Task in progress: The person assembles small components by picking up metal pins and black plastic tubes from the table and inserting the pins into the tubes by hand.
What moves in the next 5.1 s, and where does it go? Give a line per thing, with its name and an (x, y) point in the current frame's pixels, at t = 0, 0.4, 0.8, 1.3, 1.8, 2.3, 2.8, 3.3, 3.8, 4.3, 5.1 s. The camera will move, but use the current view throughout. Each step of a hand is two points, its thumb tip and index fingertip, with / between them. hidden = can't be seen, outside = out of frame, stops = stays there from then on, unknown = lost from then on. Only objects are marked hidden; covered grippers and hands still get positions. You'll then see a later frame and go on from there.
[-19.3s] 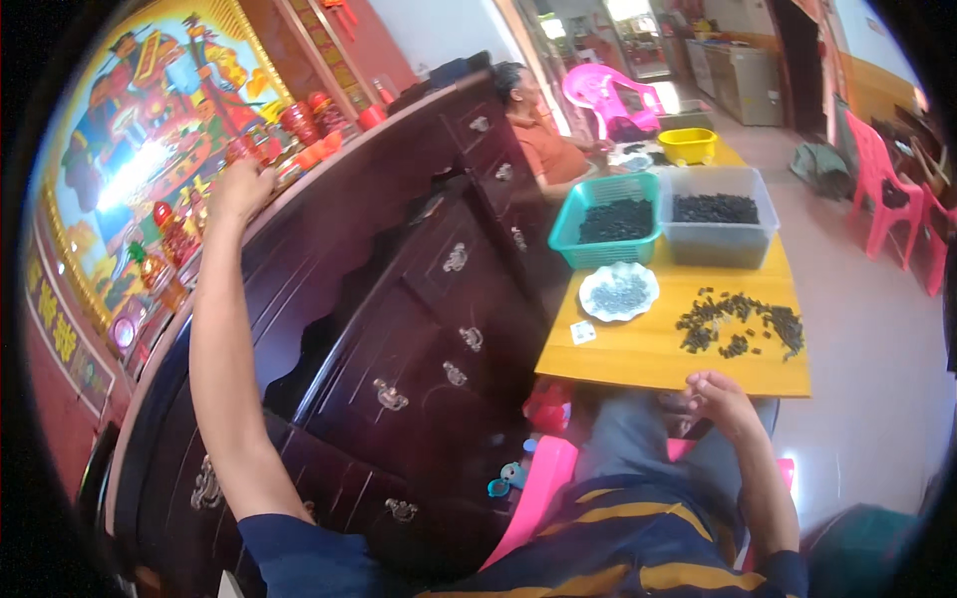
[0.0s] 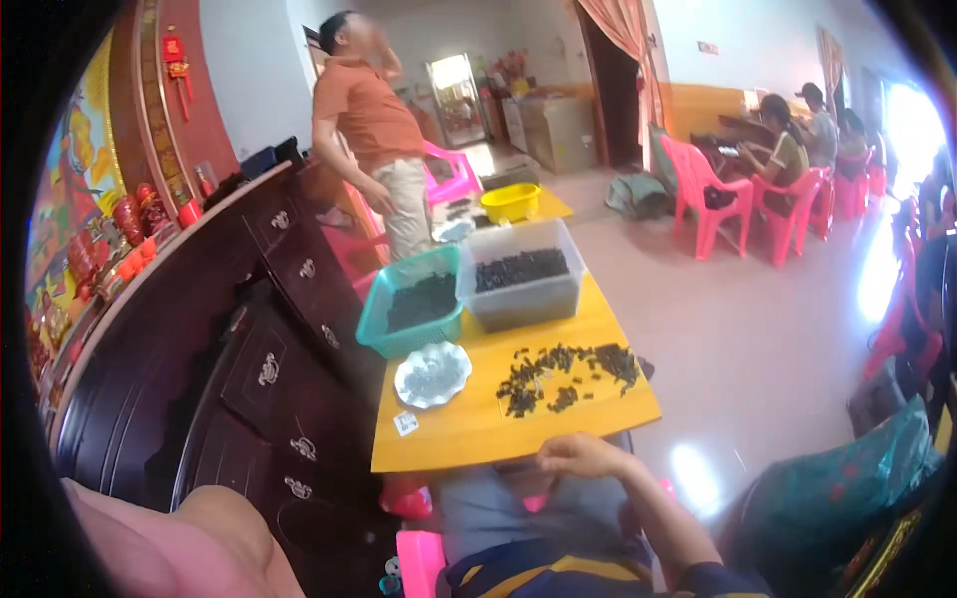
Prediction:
left hand: outside (218, 539)/(218, 500) (539, 393)/(545, 381) (567, 405)/(568, 391) (579, 403)/(579, 398) (552, 430)/(555, 421) (536, 388)/(532, 386) (542, 389)/(536, 388) (548, 414)/(546, 412) stops

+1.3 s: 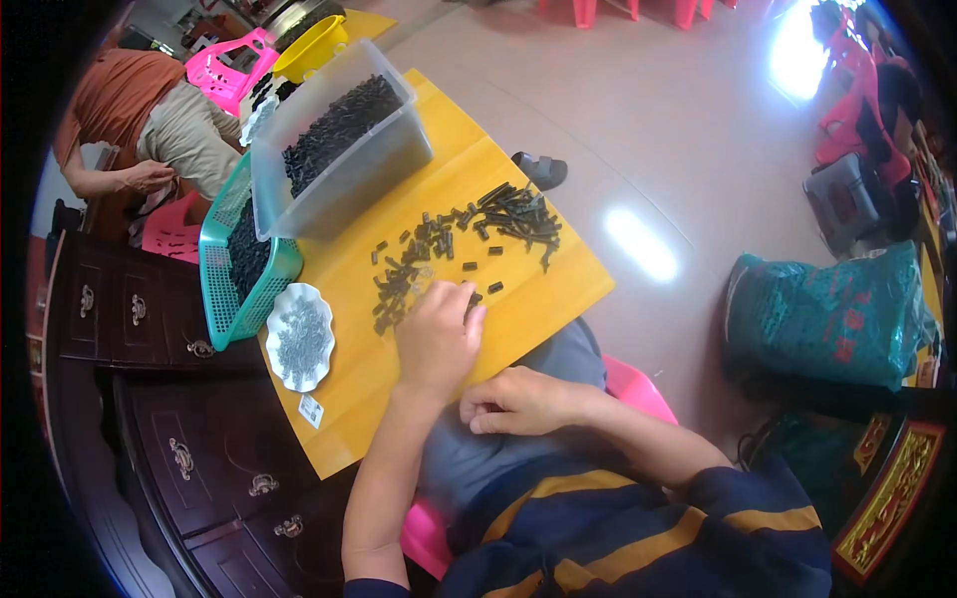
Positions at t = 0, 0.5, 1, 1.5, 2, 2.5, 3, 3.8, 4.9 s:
left hand: (478, 311)/(471, 291) (494, 303)/(491, 296) (473, 367)/(472, 354) (426, 298)/(421, 298) (435, 293)/(427, 294) (457, 343)/(453, 340) (467, 354)/(464, 342) (461, 358)/(453, 338) (469, 368)/(457, 343)

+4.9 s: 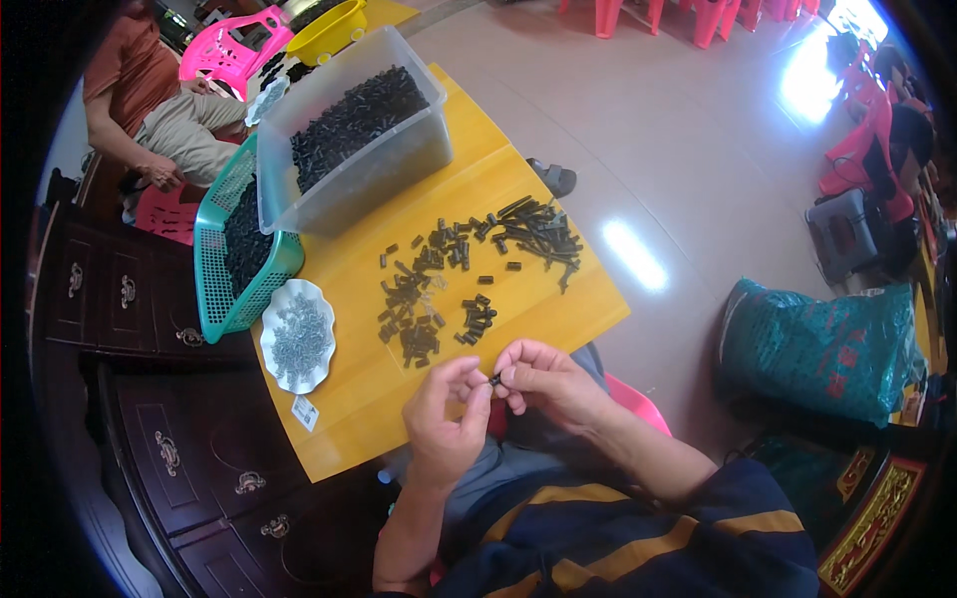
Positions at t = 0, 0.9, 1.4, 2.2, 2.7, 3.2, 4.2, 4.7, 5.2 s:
thin black pin insert: hidden hidden (434, 344) (450, 353) (485, 373) (493, 371) hidden hidden hidden
left hand: (482, 385)/(472, 361) (431, 346)/(427, 333) (427, 354)/(425, 345) (444, 357)/(442, 356) (476, 380)/(476, 370) (484, 377)/(484, 368) (503, 384)/(499, 339) (515, 374)/(509, 346) (515, 380)/(510, 344)

